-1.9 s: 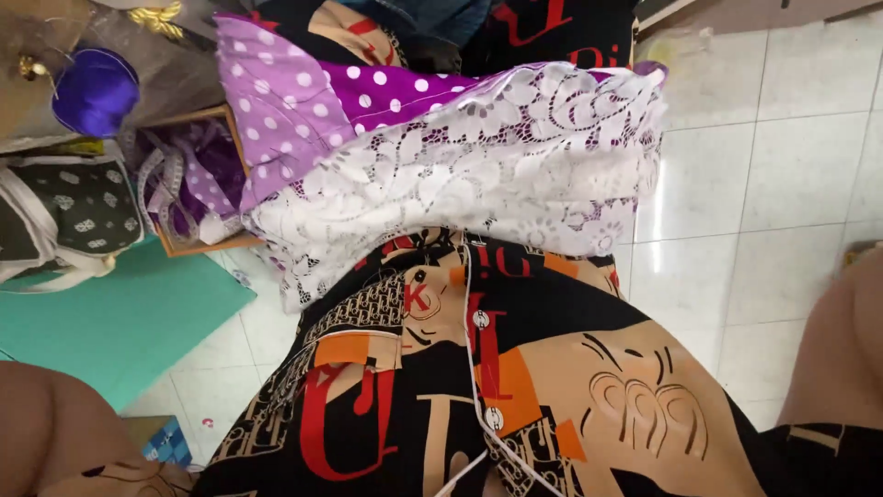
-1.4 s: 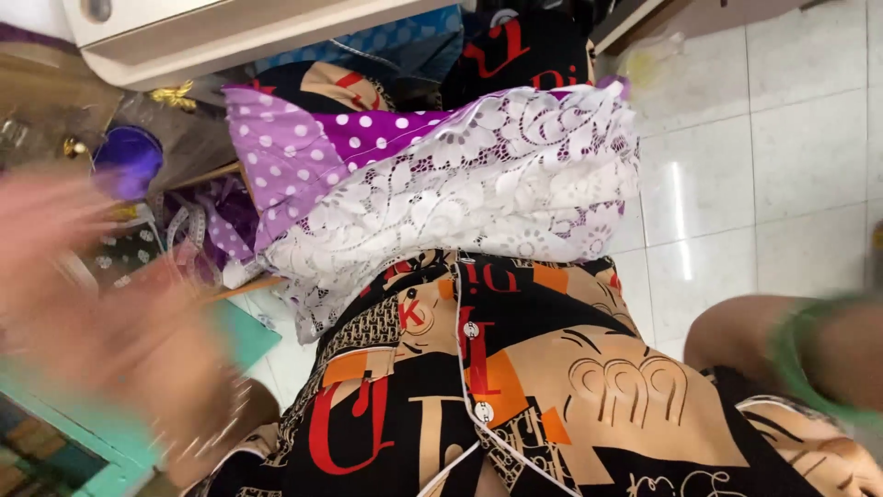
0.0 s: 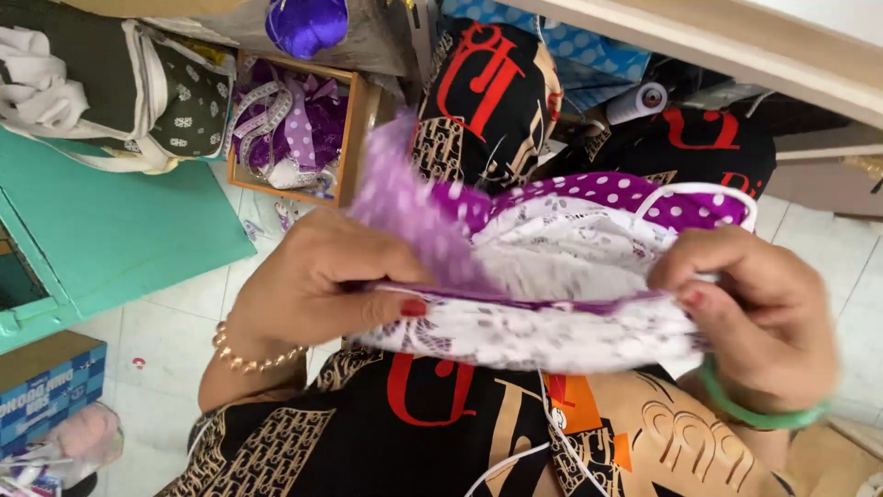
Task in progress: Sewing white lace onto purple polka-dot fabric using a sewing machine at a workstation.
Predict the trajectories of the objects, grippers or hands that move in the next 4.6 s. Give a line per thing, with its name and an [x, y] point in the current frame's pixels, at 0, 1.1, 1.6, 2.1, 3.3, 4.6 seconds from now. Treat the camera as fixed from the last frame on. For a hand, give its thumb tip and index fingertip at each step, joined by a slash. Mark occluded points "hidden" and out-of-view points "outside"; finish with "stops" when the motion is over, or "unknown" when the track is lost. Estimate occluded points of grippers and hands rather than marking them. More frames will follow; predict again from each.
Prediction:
white lace and purple polka-dot fabric piece: [545, 276] [571, 198] [558, 219] [563, 221] [568, 221] [570, 228]
left hand: [414, 302]/[426, 311] [511, 156]/[488, 152] [503, 171]/[506, 140] [550, 150]/[550, 144] [481, 102]/[487, 98] [550, 178]/[543, 174]
right hand: [692, 296]/[661, 294] [525, 234]/[516, 230] [566, 151]/[559, 111] [576, 152]/[569, 101] [587, 153]/[573, 107] [582, 168]/[569, 123]

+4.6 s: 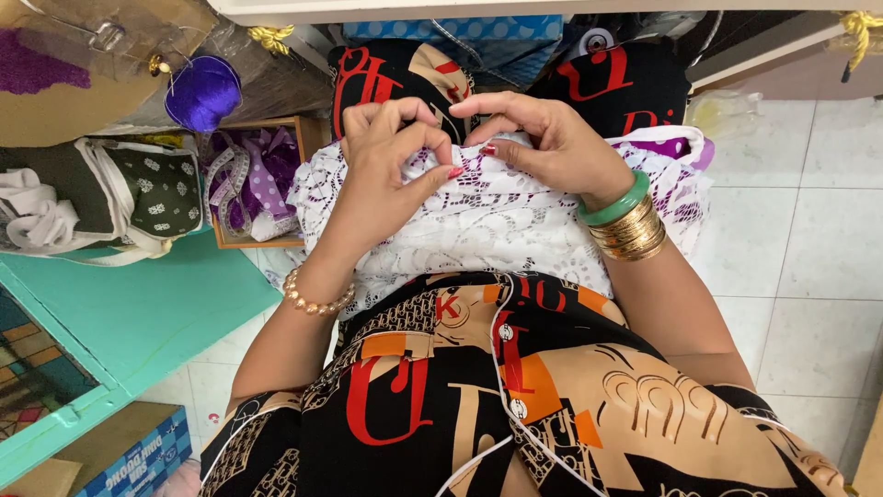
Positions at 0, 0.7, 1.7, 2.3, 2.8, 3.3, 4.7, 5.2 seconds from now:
white lace and purple polka-dot fabric piece: [499, 211] [503, 210] [459, 226] [486, 217] [473, 225] [485, 203] [490, 191] [502, 189]
left hand: [459, 168]/[448, 167] [384, 204]/[373, 197] [406, 180]/[378, 198] [346, 207]/[329, 210] [309, 202]/[316, 218] [323, 166]/[343, 165] [492, 160]/[493, 156] [486, 115]/[492, 114]
right hand: [486, 150]/[456, 109] [488, 147]/[463, 142] [470, 152]/[471, 169] [704, 95]/[676, 104] unknown

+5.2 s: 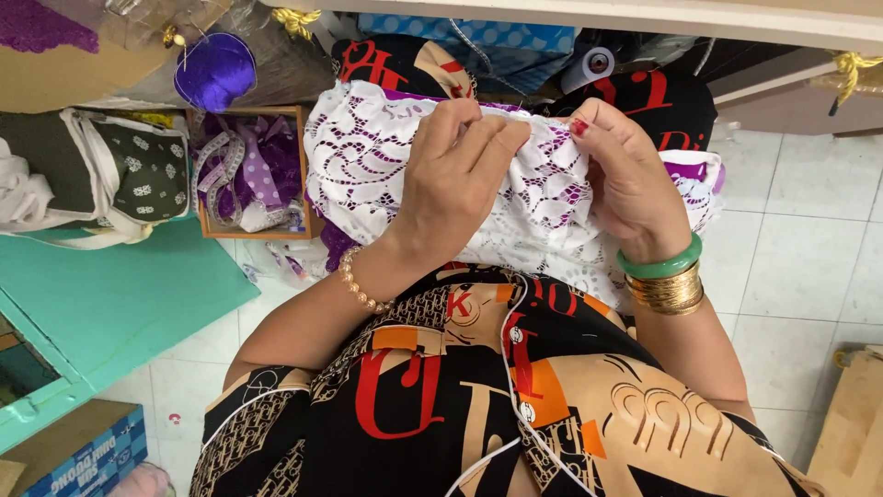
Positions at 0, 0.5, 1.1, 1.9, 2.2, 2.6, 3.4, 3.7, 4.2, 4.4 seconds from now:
white lace and purple polka-dot fabric piece: [521, 197] [528, 214] [516, 211] [513, 220] [512, 209] [508, 214] [509, 213] [518, 214] [500, 213] [495, 207]
left hand: [514, 124]/[523, 123] [518, 123]/[515, 157] [507, 160]/[506, 116] [510, 156]/[486, 183] [507, 129]/[461, 163] [506, 134]/[461, 165] [513, 134]/[470, 166] [518, 142]/[477, 177] [501, 160]/[499, 159] [390, 141]/[383, 118]
right hand: [569, 124]/[576, 141] [569, 143]/[568, 158] [565, 131]/[569, 154] [526, 161]/[530, 164] [590, 180]/[579, 196] [529, 151]/[525, 144] [525, 156]/[529, 150] [626, 111]/[611, 105] [517, 175]/[516, 151] [537, 176]/[540, 173]

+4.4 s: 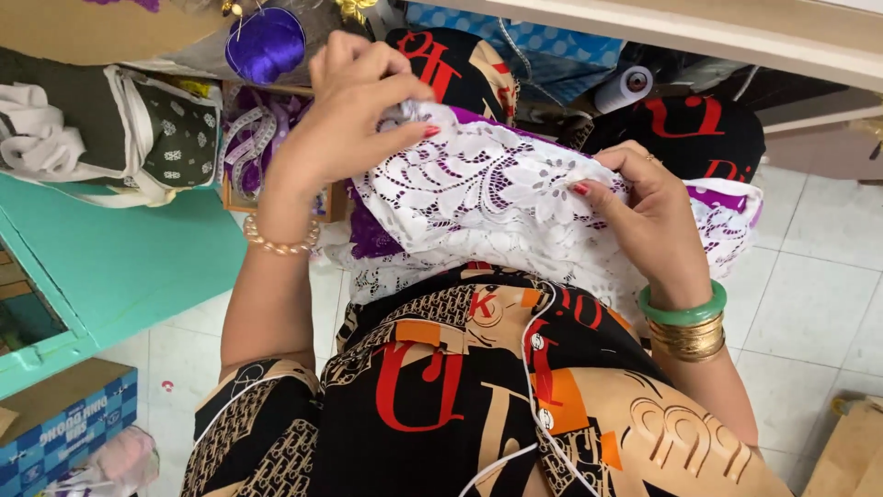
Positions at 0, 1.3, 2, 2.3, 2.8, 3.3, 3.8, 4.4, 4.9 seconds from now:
white lace and purple polka-dot fabric piece: [531, 207] [544, 220] [537, 222] [536, 222] [527, 230] [520, 215] [522, 210] [520, 211] [519, 202]
left hand: [435, 129]/[431, 105] [521, 140]/[524, 159] [492, 152]/[505, 155] [462, 147]/[473, 152] [588, 122]/[604, 144] [438, 146]/[441, 121] [439, 129]/[444, 120] [478, 149]/[479, 158] [464, 128]/[432, 161]
right hand: [577, 181]/[581, 178] [553, 166]/[538, 157] [543, 177]/[534, 171] [533, 176]/[533, 163] [526, 193]/[535, 154] [615, 167]/[599, 174] [636, 106]/[627, 127] [620, 146]/[613, 168] [580, 118]/[559, 105]

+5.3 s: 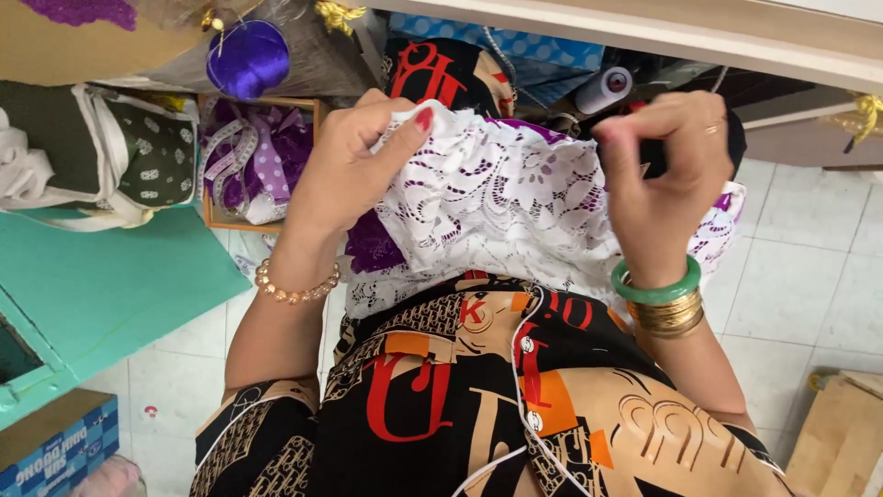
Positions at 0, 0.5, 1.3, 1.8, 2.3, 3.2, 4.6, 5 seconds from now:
white lace and purple polka-dot fabric piece: [524, 207] [521, 208] [515, 215] [524, 215] [534, 214] [501, 194] [532, 214] [522, 217]
left hand: [429, 121]/[386, 166] [423, 115]/[394, 163] [447, 141]/[450, 124] [424, 113]/[417, 124] [399, 166]/[394, 156] [333, 77]/[347, 72] [339, 246]/[374, 249] [295, 141]/[325, 149]
right hand: [611, 109]/[617, 136] [541, 122]/[534, 128] [547, 196]/[538, 208] [611, 162]/[577, 160] [646, 162]/[613, 167] [531, 148]/[537, 132] [625, 183]/[609, 180] [599, 236]/[606, 220]

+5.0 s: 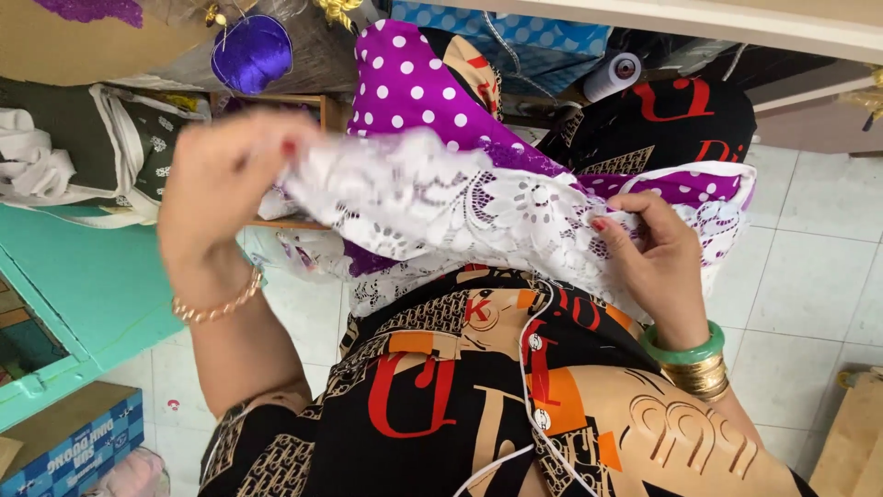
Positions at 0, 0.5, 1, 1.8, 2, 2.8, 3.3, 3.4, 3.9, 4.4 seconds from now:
white lace and purple polka-dot fabric piece: [517, 204] [533, 195] [547, 205] [543, 206] [539, 208] [543, 209] [543, 208] [543, 212] [545, 216] [530, 194]
left hand: [291, 133]/[321, 140] [448, 107]/[458, 103] [512, 151]/[502, 138] [561, 131]/[514, 158] [554, 133]/[516, 161] [551, 125]/[546, 117] [531, 168]/[519, 190] [533, 173]/[508, 194] [502, 177]/[519, 198] [407, 135]/[439, 92]
right hand: [597, 223]/[605, 207] [615, 200]/[607, 199] [627, 173]/[620, 176] [575, 156]/[589, 139] [574, 148]/[598, 108] [572, 159]/[584, 101] [561, 183]/[586, 147] [557, 188]/[585, 154] [548, 190]/[577, 162] [566, 169]/[580, 149]

